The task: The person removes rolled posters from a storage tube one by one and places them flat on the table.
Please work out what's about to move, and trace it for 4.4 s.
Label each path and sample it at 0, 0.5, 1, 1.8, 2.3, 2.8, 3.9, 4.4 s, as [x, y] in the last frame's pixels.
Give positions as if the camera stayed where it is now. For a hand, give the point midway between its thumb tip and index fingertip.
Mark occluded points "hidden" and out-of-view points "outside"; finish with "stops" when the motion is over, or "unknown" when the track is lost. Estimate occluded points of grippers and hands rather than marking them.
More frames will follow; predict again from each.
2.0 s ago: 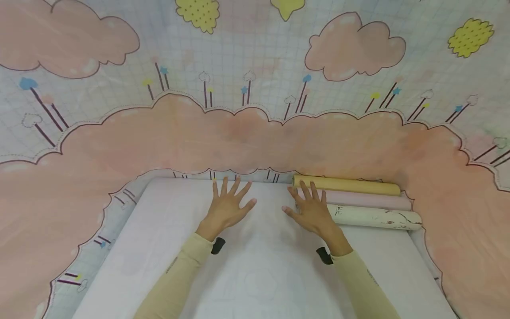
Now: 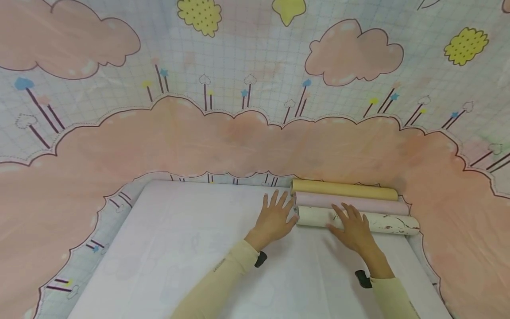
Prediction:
cream floral tube: [359, 221] [359, 221] [359, 221] [360, 223] [361, 223] [360, 222] [344, 226] [325, 229]
left hand: [291, 206] [302, 211] [309, 216] [312, 218] [311, 216] [307, 214] [281, 221] [264, 228]
right hand: [324, 214] [335, 218] [340, 220] [345, 222] [351, 222] [351, 222] [328, 226] [312, 230]

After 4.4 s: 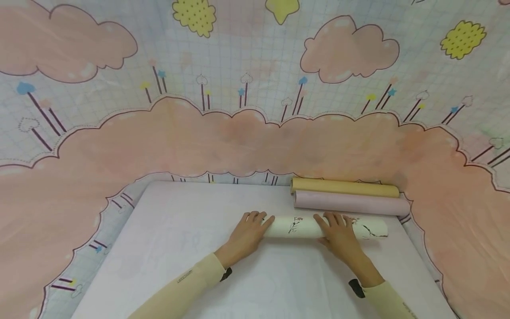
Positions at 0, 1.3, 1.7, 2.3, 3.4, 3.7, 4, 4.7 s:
cream floral tube: [324, 227] [304, 233] stops
left hand: [263, 227] [243, 227] [228, 225] [234, 231] [237, 230] [235, 230] [228, 230] [216, 230]
right hand: [312, 228] [290, 231] [271, 230] [263, 230] [263, 231] unknown

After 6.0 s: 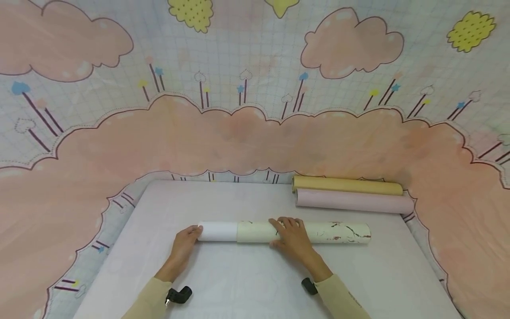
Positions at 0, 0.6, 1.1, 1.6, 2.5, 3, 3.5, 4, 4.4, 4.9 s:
cream floral tube: [304, 232] [304, 232] [304, 232] [309, 232] [327, 233] [343, 232] [360, 225] [361, 222] [362, 216] [362, 217]
photo poster with white back: [218, 231] [214, 231] [211, 230] [209, 229] [211, 226] [211, 227] [209, 227] [209, 227] [211, 227] [222, 213]
left hand: [197, 227] [186, 226] [181, 226] [173, 224] [159, 222] [155, 223] [153, 223] [153, 223] [156, 220] [167, 205]
right hand: [265, 231] [265, 231] [265, 231] [269, 231] [286, 230] [304, 227] [319, 222] [322, 220] [322, 214] [297, 213]

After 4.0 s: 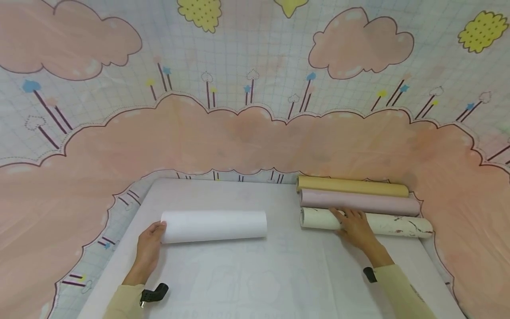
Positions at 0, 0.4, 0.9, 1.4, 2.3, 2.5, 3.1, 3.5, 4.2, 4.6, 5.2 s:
photo poster with white back: [214, 226] [217, 226] [228, 213] [245, 221] [259, 211] [274, 206] [262, 222] [259, 223] [259, 227] [260, 224] [259, 220]
left hand: [160, 222] [162, 219] [173, 205] [189, 200] [188, 190] [198, 194] [231, 210] [229, 217] [225, 218] [225, 216] [220, 213]
right hand: [327, 220] [327, 214] [302, 213] [287, 216] [286, 218] [284, 216] [253, 237] [238, 255] [276, 225] [279, 224] [283, 223]

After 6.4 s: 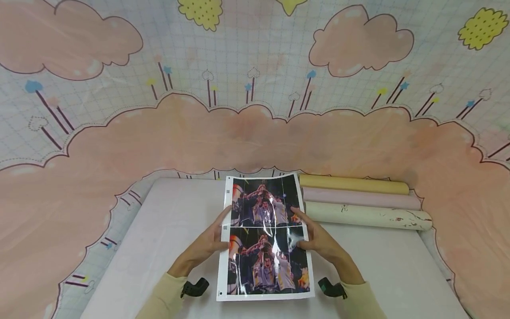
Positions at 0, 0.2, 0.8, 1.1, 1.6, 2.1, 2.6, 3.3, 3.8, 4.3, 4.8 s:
photo poster with white back: [265, 229] [268, 236] [266, 234] [262, 230] [249, 225] [229, 223] [213, 218] [200, 212] [194, 214] stops
left hand: [228, 225] [231, 228] [231, 227] [226, 222] [212, 217] [193, 215] [180, 212] [166, 208] [162, 208] [171, 207] [194, 210]
right hand: [287, 226] [287, 225] [289, 222] [288, 218] [280, 218] [260, 218] [243, 215] [227, 209] [231, 210] [246, 210] [272, 216]

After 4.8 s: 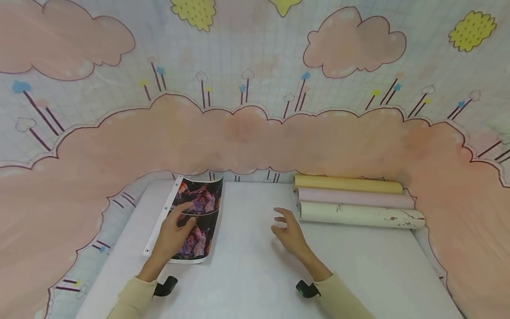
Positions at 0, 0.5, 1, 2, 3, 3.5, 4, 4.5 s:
left hand: [189, 212] [214, 214] [244, 205] [275, 193] [295, 198] [299, 193] [303, 187] [299, 183]
right hand: [268, 217] [291, 221] [308, 214] [335, 196] [323, 196] [323, 196] [330, 193] [336, 191]

